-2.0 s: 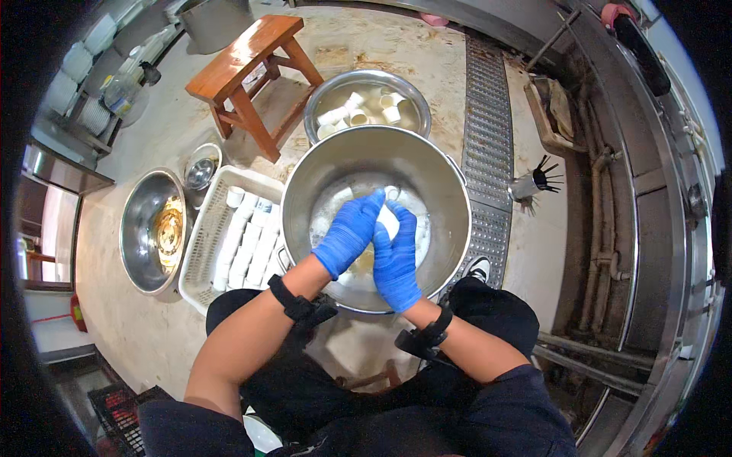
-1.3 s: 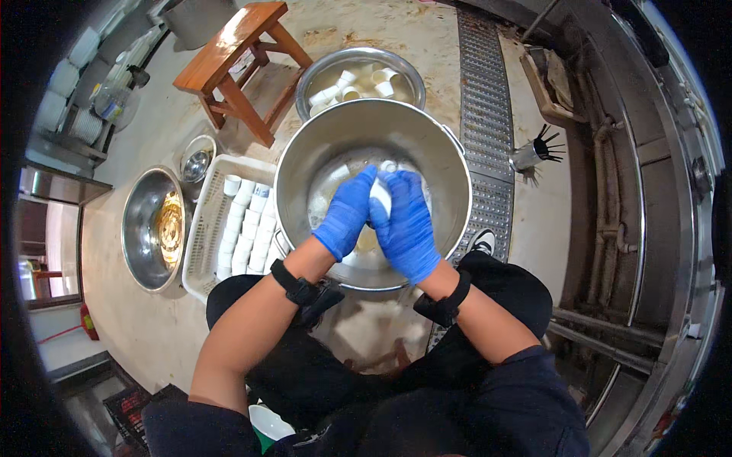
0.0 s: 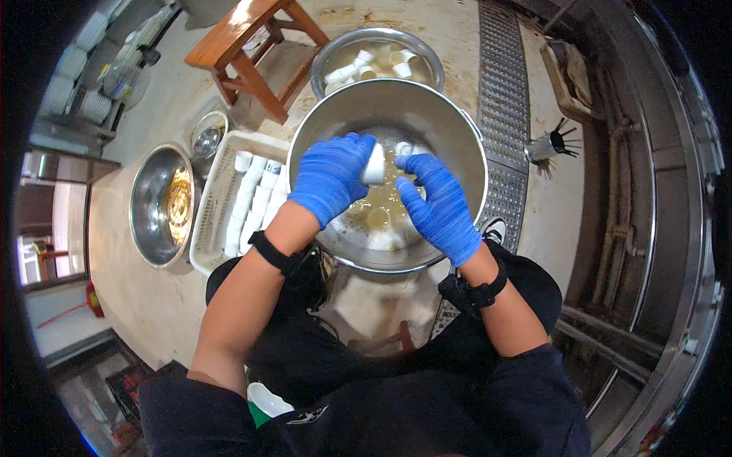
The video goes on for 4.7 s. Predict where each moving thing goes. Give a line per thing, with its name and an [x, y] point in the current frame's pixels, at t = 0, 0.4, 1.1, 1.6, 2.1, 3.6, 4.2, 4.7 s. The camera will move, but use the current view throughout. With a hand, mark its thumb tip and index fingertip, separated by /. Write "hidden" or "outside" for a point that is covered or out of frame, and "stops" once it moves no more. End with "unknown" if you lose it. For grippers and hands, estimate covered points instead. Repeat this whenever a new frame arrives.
small white cup: [373, 163] [354, 174] [230, 180] [236, 170] [241, 161] [288, 169] stops
left hand: [365, 182]/[373, 141] [366, 184]/[372, 130] [244, 184]/[228, 183] [248, 175]/[237, 177] [252, 170]/[237, 158] [296, 186]/[292, 173] [303, 189]/[285, 165] [305, 182]/[289, 163]
right hand: [403, 183]/[406, 166] [388, 205]/[386, 190] [363, 280]/[361, 249] [370, 296]/[365, 261] [373, 298]/[370, 269] [375, 293]/[366, 271] [367, 292]/[362, 266] [369, 294]/[363, 267]

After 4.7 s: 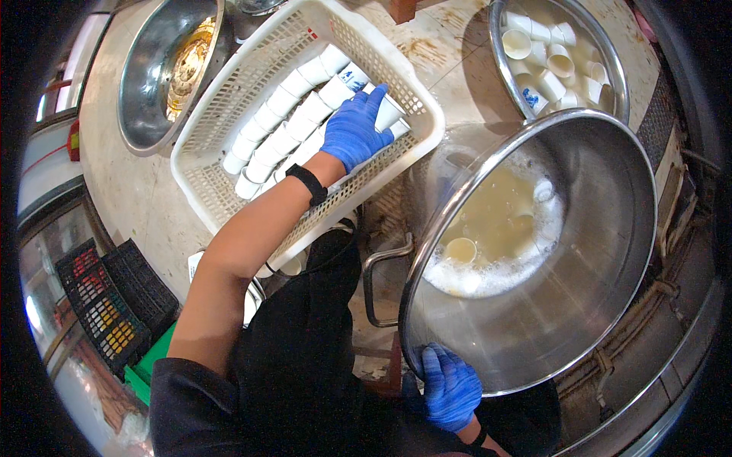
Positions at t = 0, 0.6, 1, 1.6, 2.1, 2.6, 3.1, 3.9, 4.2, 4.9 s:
small white cup: [388, 112] [403, 122] [404, 127] [400, 128] [401, 132] [401, 132] hidden hidden hidden hidden
small white cup: [461, 251] [461, 251] [461, 251] [461, 251] [461, 251] [461, 251] [461, 251] [453, 220] [531, 259] [564, 329]
left hand: [389, 132]/[380, 89] [399, 131]/[397, 100] [393, 119]/[393, 107] [397, 137]/[397, 104] [396, 114]/[387, 98] [297, 16]/[321, 31] [549, 242]/[545, 209] [445, 214]/[447, 208] [519, 251]/[521, 235] [561, 307]/[535, 320]
right hand: [410, 378]/[424, 350] [419, 377]/[423, 350] [418, 377]/[423, 349] [416, 377]/[423, 350] [414, 378]/[424, 350] [426, 384]/[450, 348] [569, 352]/[584, 333] [580, 383]/[593, 369] [575, 373]/[584, 357] [567, 321]/[545, 307]

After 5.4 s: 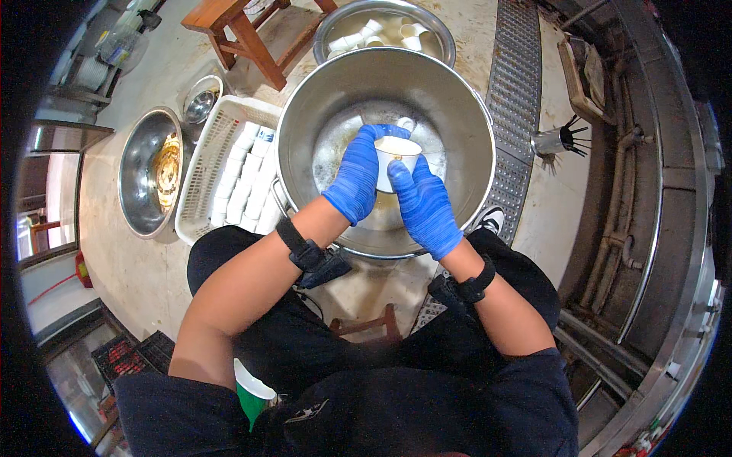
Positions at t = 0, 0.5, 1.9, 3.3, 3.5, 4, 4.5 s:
small white cup: [396, 162] [404, 170] [413, 177] [398, 196] [396, 197] stops
left hand: [380, 129]/[403, 135] [389, 131]/[397, 143] [394, 136]/[401, 148] [397, 127]/[412, 156] [394, 126]/[410, 156] [395, 131]/[408, 159] [395, 138]/[403, 154]
right hand: [401, 160]/[393, 157] [412, 154]/[394, 156] [431, 148]/[393, 164] [420, 167]/[424, 185] [417, 169]/[422, 185] [410, 170]/[421, 189] [400, 174]/[415, 187]

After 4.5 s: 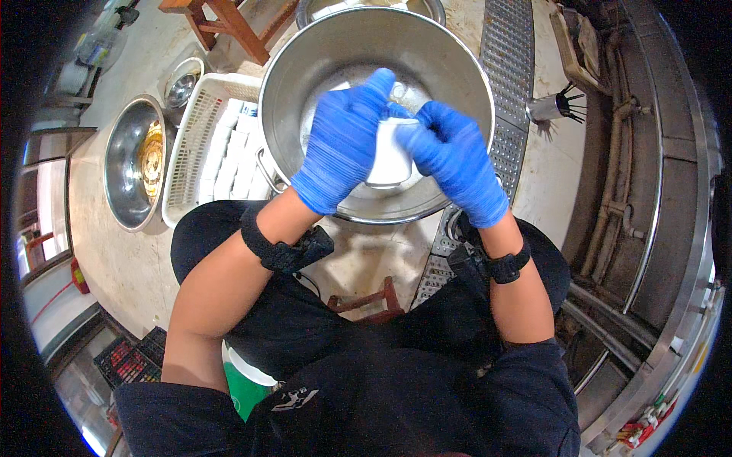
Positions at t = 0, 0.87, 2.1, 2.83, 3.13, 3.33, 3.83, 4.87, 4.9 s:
small white cup: [390, 153] [418, 153] [397, 133] [390, 105] [388, 96] [387, 91] [389, 75] [419, 70] [419, 70]
left hand: [387, 86]/[396, 106] [440, 116]/[430, 119] [388, 92]/[374, 93] [323, 38]/[320, 48] [324, 30]/[320, 40] [353, 68]/[349, 48] [381, 76]/[383, 73] [410, 95]/[395, 65] [411, 96]/[396, 66]
right hand: [394, 126]/[411, 142] [445, 113]/[413, 112] [410, 115]/[392, 108] [369, 149]/[368, 129] [360, 130]/[348, 114] [384, 99]/[371, 77] [377, 109]/[408, 46] [426, 88]/[416, 44] [424, 90]/[415, 44]

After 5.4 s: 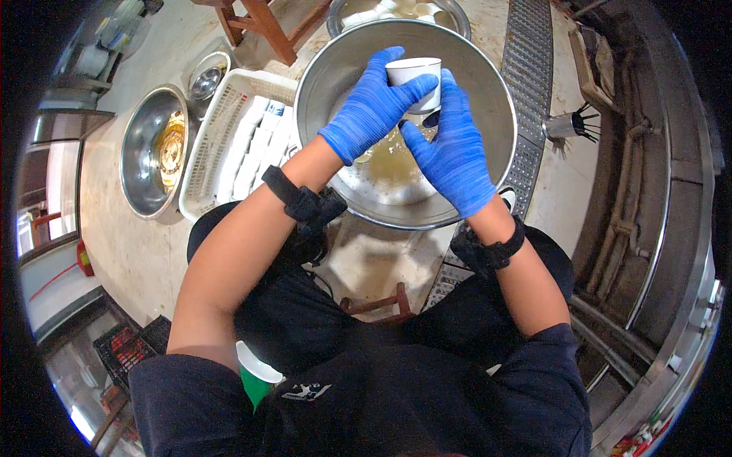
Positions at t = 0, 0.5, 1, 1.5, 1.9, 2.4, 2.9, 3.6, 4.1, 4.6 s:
small white cup: [415, 83] [243, 83] [300, 152] [298, 154] hidden hidden hidden hidden hidden hidden
small white cup: hidden [361, 149] [361, 149] [361, 149] [361, 149] [361, 149] [361, 149] hidden hidden [395, 106]
left hand: [429, 84]/[403, 55] [260, 87]/[234, 76] [298, 166]/[288, 150] [305, 154]/[290, 142] [308, 141]/[293, 131] [315, 127]/[297, 118] [303, 107]/[297, 109] [369, 141]/[373, 143] [363, 147]/[361, 148] [390, 100]/[388, 98]
right hand: [406, 125]/[440, 80] [374, 223]/[362, 191] [385, 222]/[370, 198] [381, 223]/[369, 199] [381, 223]/[370, 200] [381, 227]/[371, 201] [380, 221]/[370, 201] [457, 122]/[471, 112] [476, 127]/[489, 121] [490, 115]/[491, 107]

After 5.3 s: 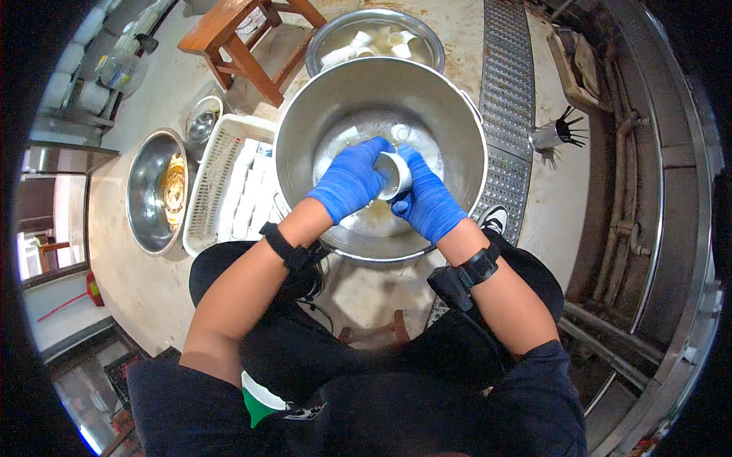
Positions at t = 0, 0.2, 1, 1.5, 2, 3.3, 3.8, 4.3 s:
small white cup: [391, 175] [380, 178] [398, 155] [434, 122] [401, 135] [275, 203] hidden hidden
left hand: [383, 170]/[385, 152] [376, 165]/[373, 154] [391, 152]/[392, 148] [381, 144]/[390, 140] [389, 152]/[396, 138] [280, 202]/[263, 187] [290, 203]/[278, 195] [253, 132]/[254, 129]
right hand: [404, 146]/[386, 157] [384, 151]/[381, 161] [386, 173]/[399, 128] [436, 144]/[445, 104] [392, 158]/[418, 125] [378, 255]/[378, 237] [378, 259]/[374, 232] [358, 255]/[366, 241]

